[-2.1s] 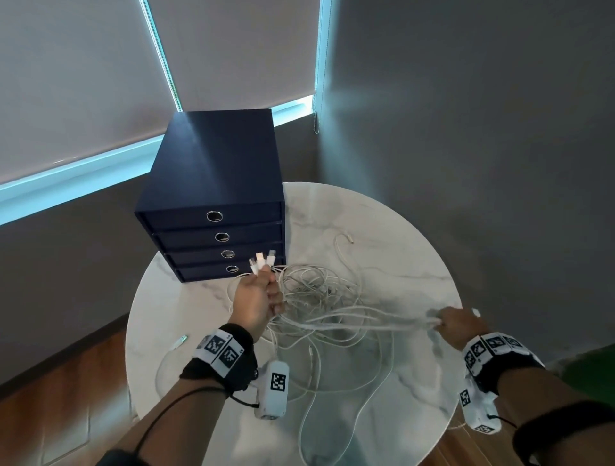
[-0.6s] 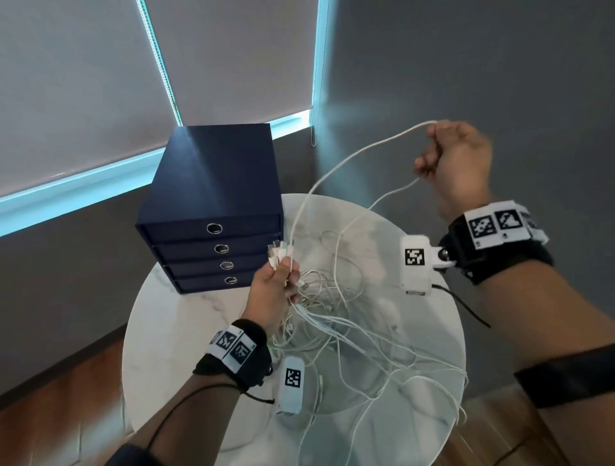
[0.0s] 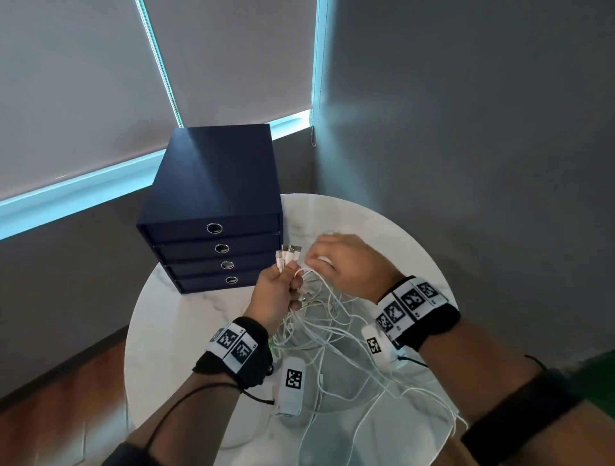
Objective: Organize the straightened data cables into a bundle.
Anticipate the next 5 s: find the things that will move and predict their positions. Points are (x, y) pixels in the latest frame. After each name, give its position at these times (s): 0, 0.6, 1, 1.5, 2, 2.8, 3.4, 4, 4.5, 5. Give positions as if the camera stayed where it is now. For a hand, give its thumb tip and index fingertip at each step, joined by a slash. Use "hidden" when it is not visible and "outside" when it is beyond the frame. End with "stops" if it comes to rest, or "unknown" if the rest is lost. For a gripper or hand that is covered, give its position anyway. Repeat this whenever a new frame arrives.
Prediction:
bunch of white data cables: (317, 327) (312, 322) (311, 323) (320, 329) (319, 333) (302, 304) (313, 329) (306, 330) (312, 331) (317, 332)
left hand: (294, 262)/(299, 275) (285, 275)/(294, 277) (282, 269)/(294, 274) (309, 283)/(321, 288) (313, 287)/(317, 294) (224, 249)/(232, 257) (253, 261)/(261, 274) (250, 267)/(256, 281) (255, 260)/(263, 274) (264, 260)/(271, 273)
right hand: (311, 258)/(309, 261) (319, 245)/(309, 257) (298, 290)/(310, 308) (285, 266)/(287, 242) (292, 262)/(293, 274) (358, 322)/(383, 329) (360, 310)/(362, 304) (393, 263)/(390, 266) (459, 291)/(454, 306) (488, 232)/(470, 245)

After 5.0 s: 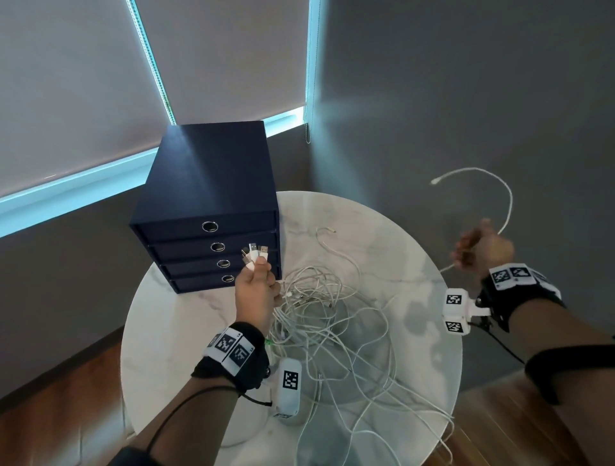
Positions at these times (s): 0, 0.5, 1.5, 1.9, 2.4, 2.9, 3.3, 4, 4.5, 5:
bunch of white data cables: (315, 329) (318, 279) (316, 341) (315, 340) (298, 333) (294, 331) (307, 331) (322, 332) (319, 341) (309, 319)
left hand: (261, 258)/(268, 271) (294, 221)/(301, 233) (271, 281)/(275, 298) (257, 292)/(262, 307) (251, 296)/(254, 312) (252, 292)/(255, 307) (257, 271)/(260, 289) (296, 264)/(307, 284) (277, 281)/(285, 292) (263, 242)/(268, 257)
right hand: (482, 227)/(465, 239) (303, 305)/(311, 308) (448, 357)/(451, 349) (365, 294)/(367, 300) (326, 292)/(324, 297) (325, 298)/(326, 299) (326, 224)/(319, 211) (336, 174)/(322, 154) (401, 117)/(416, 102) (316, 208)/(309, 196)

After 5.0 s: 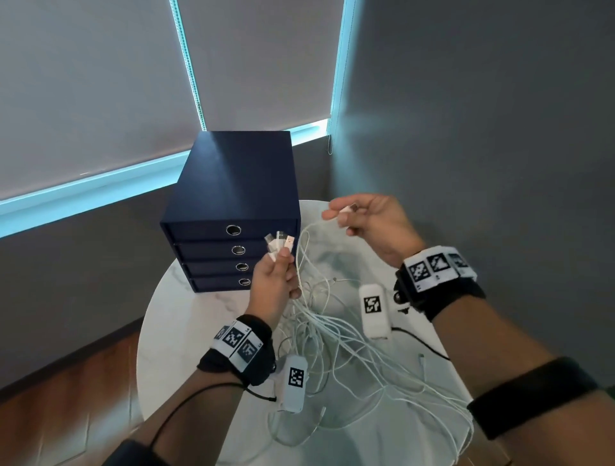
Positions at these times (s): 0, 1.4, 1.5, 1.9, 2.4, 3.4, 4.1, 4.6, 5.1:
bunch of white data cables: (325, 329) (315, 326) (317, 326) (319, 317) (323, 333) (318, 340) (319, 334) (314, 338) (313, 338)
left hand: (284, 249)/(288, 264) (245, 257)/(253, 271) (256, 253)/(258, 271) (299, 241)/(309, 252) (300, 262)/(302, 267) (303, 272)/(303, 276) (309, 263)/(312, 267) (309, 276)/(312, 277) (304, 280)/(308, 275)
right hand: (340, 220)/(333, 207) (367, 290)/(363, 295) (368, 277)/(366, 283) (323, 264)/(314, 266) (381, 221)/(367, 199) (426, 183)/(411, 184) (370, 171)/(360, 182) (412, 171)/(398, 173) (338, 256)/(332, 266)

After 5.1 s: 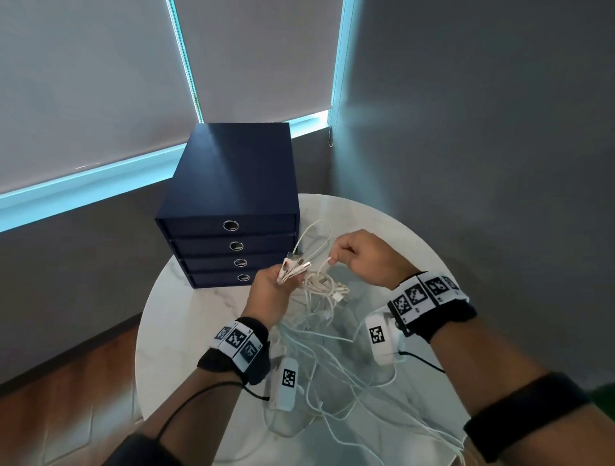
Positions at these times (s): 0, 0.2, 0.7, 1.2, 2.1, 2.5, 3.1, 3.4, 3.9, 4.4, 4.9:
bunch of white data cables: (312, 336) (317, 336) (321, 335) (323, 334) (318, 321) (318, 319) (318, 321) (319, 326) stops
left hand: (303, 276)/(307, 272) (307, 281)/(313, 282) (305, 264)/(310, 263) (316, 275)/(318, 275) (310, 260)/(312, 269) (302, 253)/(302, 265) (303, 267)/(309, 282) (309, 263)/(313, 272) (301, 274)/(310, 279) (316, 272)/(318, 273) (306, 272)/(308, 273)
right hand: (338, 252)/(332, 262) (340, 247)/(334, 258) (334, 266)/(341, 272) (330, 266)/(337, 273) (342, 264)/(339, 269) (344, 291)/(337, 298) (355, 264)/(360, 279) (330, 277)/(336, 288) (383, 227)/(376, 234) (340, 261)/(331, 273) (344, 297)/(342, 284)

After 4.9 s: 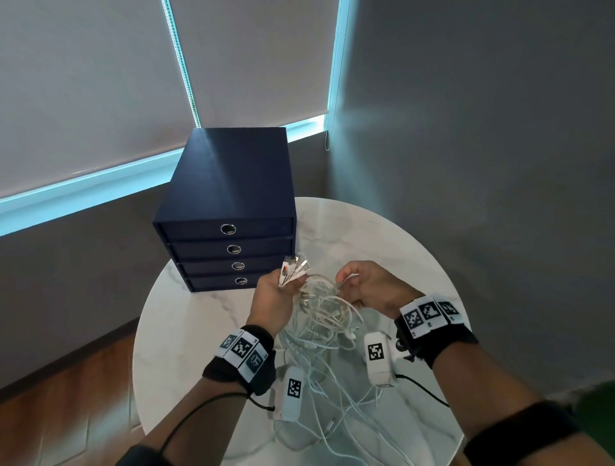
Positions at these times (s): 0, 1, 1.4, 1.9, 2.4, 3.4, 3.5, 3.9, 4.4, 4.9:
bunch of white data cables: (319, 327) (324, 337) (324, 338) (320, 341) (324, 338) (319, 340) (317, 343) (324, 333) (325, 291) (334, 297)
left hand: (303, 274)/(305, 275) (300, 292)/(309, 295) (294, 283)/(304, 292) (303, 278)/(312, 286) (302, 280)/(311, 292) (299, 269)/(308, 282) (290, 271)/(300, 284) (298, 242)/(309, 256) (293, 219)/(306, 234) (256, 226)/(270, 238)
right hand: (341, 299)/(339, 286) (414, 233)/(404, 227) (360, 286)/(362, 298) (307, 299)/(306, 310) (531, 150)/(532, 135) (423, 187)/(425, 184) (469, 179)/(470, 175) (467, 257)/(462, 257) (322, 309)/(335, 325) (481, 343)/(481, 351)

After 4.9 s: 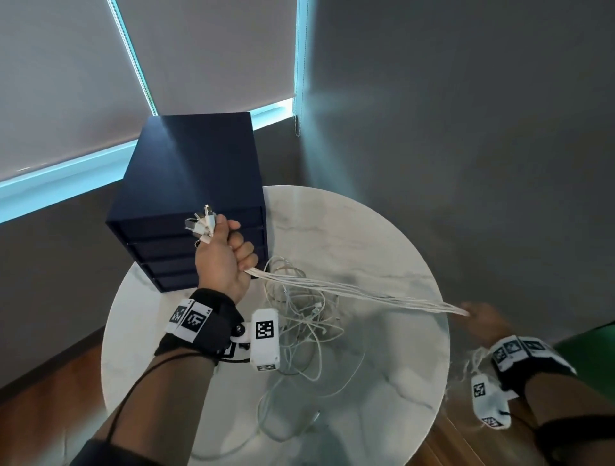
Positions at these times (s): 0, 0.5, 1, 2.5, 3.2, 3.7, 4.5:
bunch of white data cables: (309, 285) (311, 310) (312, 319) (316, 329) (310, 323) (302, 293) (305, 335)
left hand: (221, 218)/(237, 230) (255, 233)/(267, 247) (305, 267)/(315, 275) (323, 279)/(326, 282) (297, 267)/(312, 274) (254, 244)/(262, 248) (269, 277)/(264, 289)
right hand: (452, 317)/(453, 325) (442, 350)/(446, 339) (285, 256)/(285, 225) (317, 248)/(309, 255) (294, 262)/(309, 239) (328, 316)/(339, 329) (422, 381)/(419, 360)

